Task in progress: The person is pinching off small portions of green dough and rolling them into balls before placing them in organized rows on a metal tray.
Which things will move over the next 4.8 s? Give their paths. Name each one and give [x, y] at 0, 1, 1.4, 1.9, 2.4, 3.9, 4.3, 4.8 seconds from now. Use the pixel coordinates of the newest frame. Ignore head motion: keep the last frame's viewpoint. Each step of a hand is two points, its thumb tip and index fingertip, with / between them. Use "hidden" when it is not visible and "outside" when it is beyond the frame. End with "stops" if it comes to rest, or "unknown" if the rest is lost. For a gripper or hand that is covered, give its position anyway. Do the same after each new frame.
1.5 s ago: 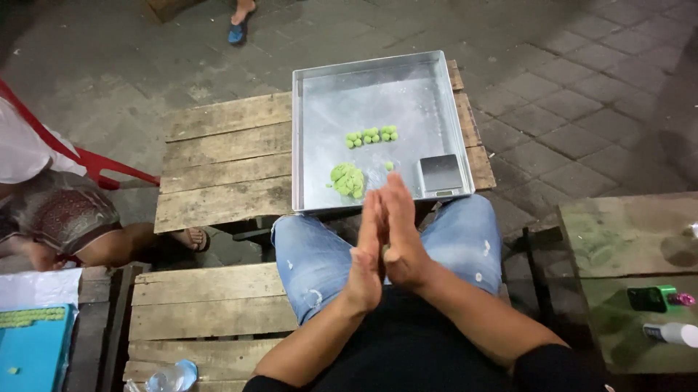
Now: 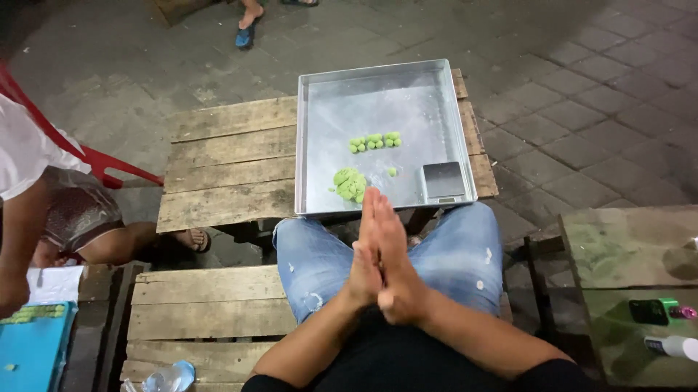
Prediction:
right hand: [389, 292]/[384, 206] [402, 278]/[400, 192] [402, 277]/[395, 200] [390, 312]/[373, 235] [396, 273]/[399, 193] [391, 265]/[392, 188] [391, 271]/[387, 198] [384, 301]/[377, 212]

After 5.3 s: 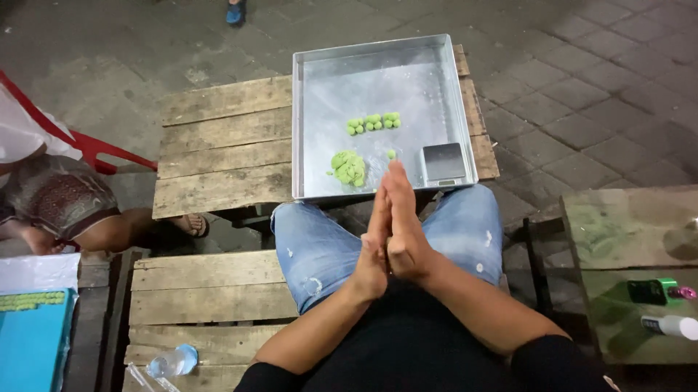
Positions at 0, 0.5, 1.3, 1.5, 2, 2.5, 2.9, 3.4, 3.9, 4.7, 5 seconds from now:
small green dough ball: hidden hidden hidden hidden hidden hidden hidden hidden [380, 216] [395, 161] [390, 170]
left hand: [359, 234]/[378, 185] [353, 234]/[363, 180] [355, 226]/[367, 180] [364, 246]/[369, 184] [356, 224]/[371, 183] [361, 231]/[380, 184] [352, 235]/[375, 184] [345, 214]/[372, 178] [376, 204]/[388, 202] [398, 214]/[403, 216] [408, 226]/[407, 229]
right hand: [395, 261]/[390, 178] [393, 268]/[382, 184] [387, 287]/[372, 210] [392, 262]/[386, 183] [393, 283]/[383, 195] [396, 255]/[392, 179] [395, 257]/[387, 179] [379, 283]/[374, 198] [379, 183]/[383, 160] [397, 167]/[400, 157] [391, 177]/[397, 170]

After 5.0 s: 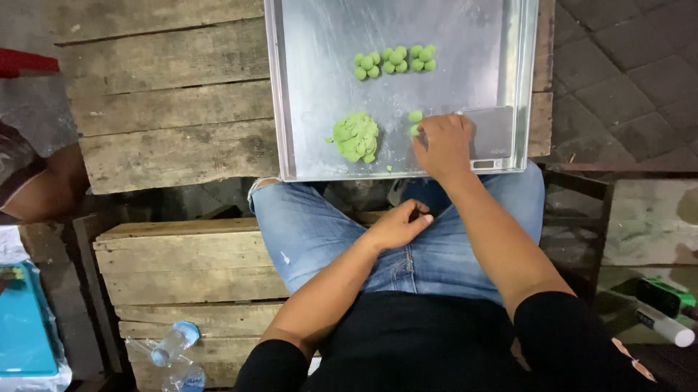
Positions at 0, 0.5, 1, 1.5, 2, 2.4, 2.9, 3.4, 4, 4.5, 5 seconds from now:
small piece of green dough: hidden hidden hidden [382, 134] [499, 137] [424, 186] [417, 197] [438, 168] [418, 185] [411, 184] [448, 157]
left hand: [431, 218]/[426, 211] [381, 175]/[369, 127] [367, 136]/[369, 116] [368, 130]/[371, 130] [383, 152]/[368, 121] [415, 192]/[412, 169] [409, 196]/[408, 188] [353, 148]/[356, 132] [412, 193]/[411, 184] [406, 186]/[406, 181] [360, 143]/[363, 137]
right hand: [414, 139]/[423, 130] [378, 153]/[382, 116] [372, 143]/[377, 121] [377, 141]/[381, 132] [498, 146]/[508, 133] [434, 189]/[434, 179] [415, 198]/[418, 189] [445, 177]/[445, 167] [417, 189]/[420, 178] [412, 189]/[414, 178] [449, 159]/[452, 151]

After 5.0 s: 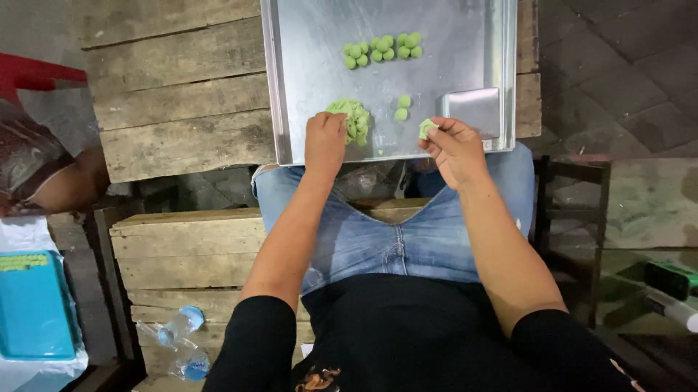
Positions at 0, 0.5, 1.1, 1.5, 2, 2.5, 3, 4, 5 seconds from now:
small piece of green dough: [426, 128] [423, 130] [394, 152] [393, 157] [394, 156] [395, 156] [396, 155] hidden [403, 135]
left hand: [341, 120]/[344, 115] [336, 127]/[335, 115] [396, 154]/[392, 145] [396, 159]/[396, 155] [363, 158]/[367, 153] [358, 155]/[361, 149] [398, 161]/[396, 148] [403, 161]/[404, 150] [402, 136]/[405, 129]
right hand: [428, 129]/[430, 122] [427, 132]/[429, 125] [401, 151]/[400, 147] [400, 158]/[397, 152] [367, 128]/[366, 118] [378, 137]/[363, 123] [401, 161]/[402, 152] [406, 155]/[410, 149] [407, 138]/[407, 132]

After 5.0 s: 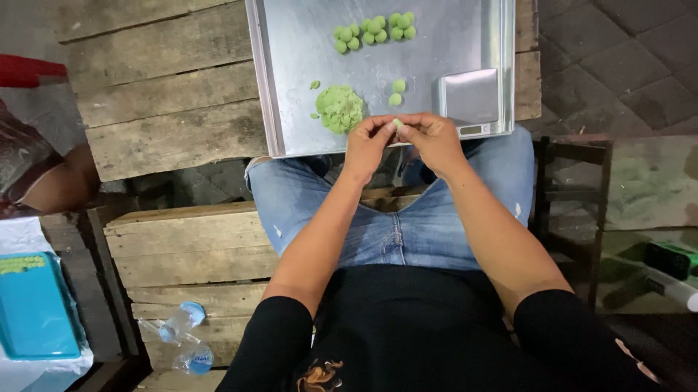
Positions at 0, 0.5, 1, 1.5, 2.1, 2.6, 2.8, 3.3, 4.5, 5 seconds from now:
small piece of green dough: [397, 124] [402, 115] [398, 117] [411, 112] [470, 99] [408, 184] [410, 210] [396, 189] [390, 190] [393, 197]
left hand: [397, 125]/[399, 118] [394, 116]/[395, 110] [393, 117]/[394, 114] [380, 140]/[387, 136] [393, 162]/[399, 157] [407, 190]/[408, 173] [411, 215]/[411, 200] [393, 192]/[395, 182] [387, 184]/[391, 178] [399, 206]/[398, 191]
right hand: [402, 126]/[401, 121] [401, 117]/[404, 109] [399, 123]/[401, 111] [414, 115]/[416, 109] [475, 104]/[480, 96] [414, 190]/[414, 178] [413, 212]/[418, 202] [407, 196]/[405, 188] [392, 200]/[394, 190] [394, 198]/[396, 188]

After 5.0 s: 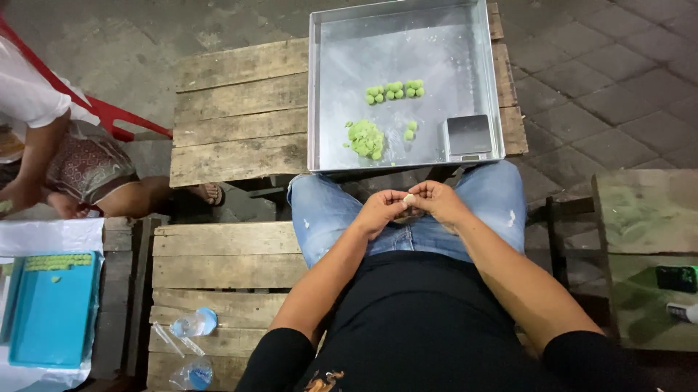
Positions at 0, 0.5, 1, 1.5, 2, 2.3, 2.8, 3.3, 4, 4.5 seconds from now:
left hand: [412, 205]/[412, 196] [404, 202]/[405, 198] stops

